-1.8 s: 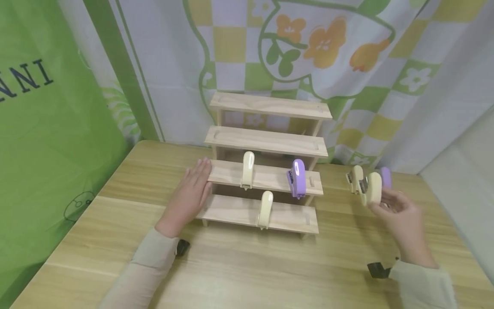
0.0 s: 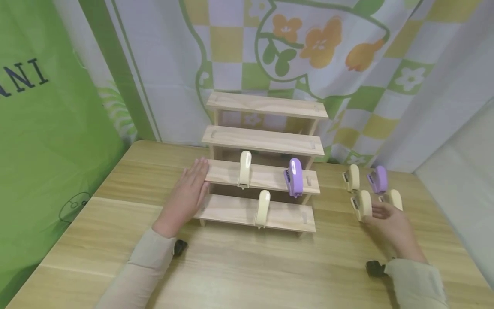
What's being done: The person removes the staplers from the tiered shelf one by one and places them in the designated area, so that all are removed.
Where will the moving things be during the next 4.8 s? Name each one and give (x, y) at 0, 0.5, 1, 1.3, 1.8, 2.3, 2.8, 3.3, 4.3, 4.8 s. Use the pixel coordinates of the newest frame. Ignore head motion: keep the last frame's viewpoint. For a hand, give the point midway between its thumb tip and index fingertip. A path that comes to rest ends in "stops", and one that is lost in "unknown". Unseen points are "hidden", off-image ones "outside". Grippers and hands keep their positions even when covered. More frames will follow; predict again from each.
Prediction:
purple mini stapler: (294, 178) (294, 178) (294, 178) (294, 178) (294, 178) (294, 177) (294, 177) (294, 178) (316, 180) (336, 175)
right hand: (365, 210) (367, 200) (351, 195) (330, 198) (311, 188) (301, 182) (299, 182) (299, 183) (321, 187) (340, 181)

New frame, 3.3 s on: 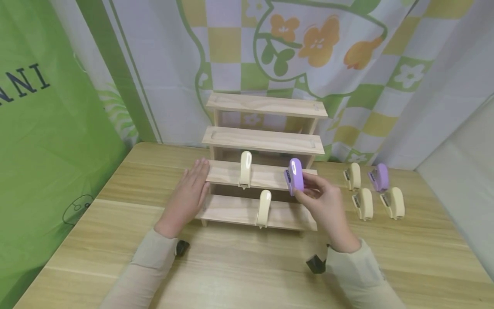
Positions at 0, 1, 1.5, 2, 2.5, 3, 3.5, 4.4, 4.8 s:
purple mini stapler: (294, 177) (316, 179) (336, 173) (331, 171) stops
right hand: (300, 182) (322, 186) (341, 179) (335, 175) (330, 175) (329, 176) (331, 175) (334, 168) (309, 172)

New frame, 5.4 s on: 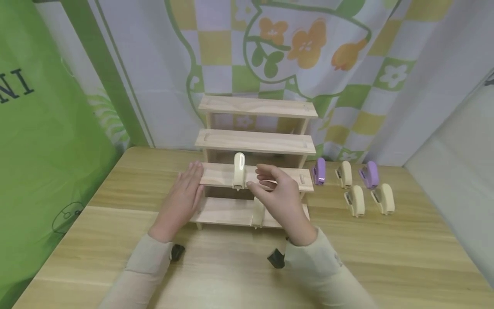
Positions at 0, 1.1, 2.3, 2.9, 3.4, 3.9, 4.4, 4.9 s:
cream mini stapler: (239, 171) (239, 169) (253, 167) (274, 173) (304, 177) (328, 175) (329, 182) (327, 191)
right hand: (256, 176) (241, 174) (257, 173) (279, 180) (309, 184) (332, 181) (334, 185) (331, 194)

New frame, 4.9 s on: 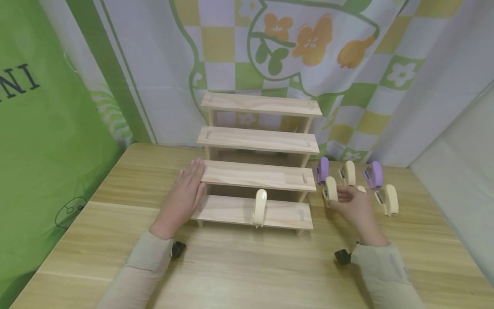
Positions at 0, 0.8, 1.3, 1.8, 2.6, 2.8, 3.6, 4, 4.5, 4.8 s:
right hand: (334, 194) (334, 199) (334, 203) (335, 201) (331, 185) (318, 190) (271, 213) (264, 215) stops

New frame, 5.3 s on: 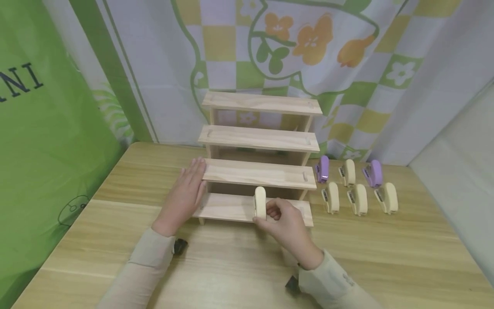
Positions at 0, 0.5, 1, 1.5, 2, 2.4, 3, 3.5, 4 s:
cream mini stapler: (260, 203) (264, 204) (276, 206) (301, 207) (329, 210) (350, 212) (362, 222) (359, 225) (359, 228)
right hand: (263, 215) (267, 216) (280, 217) (305, 218) (333, 220) (352, 219) (365, 230) (363, 232) (362, 235)

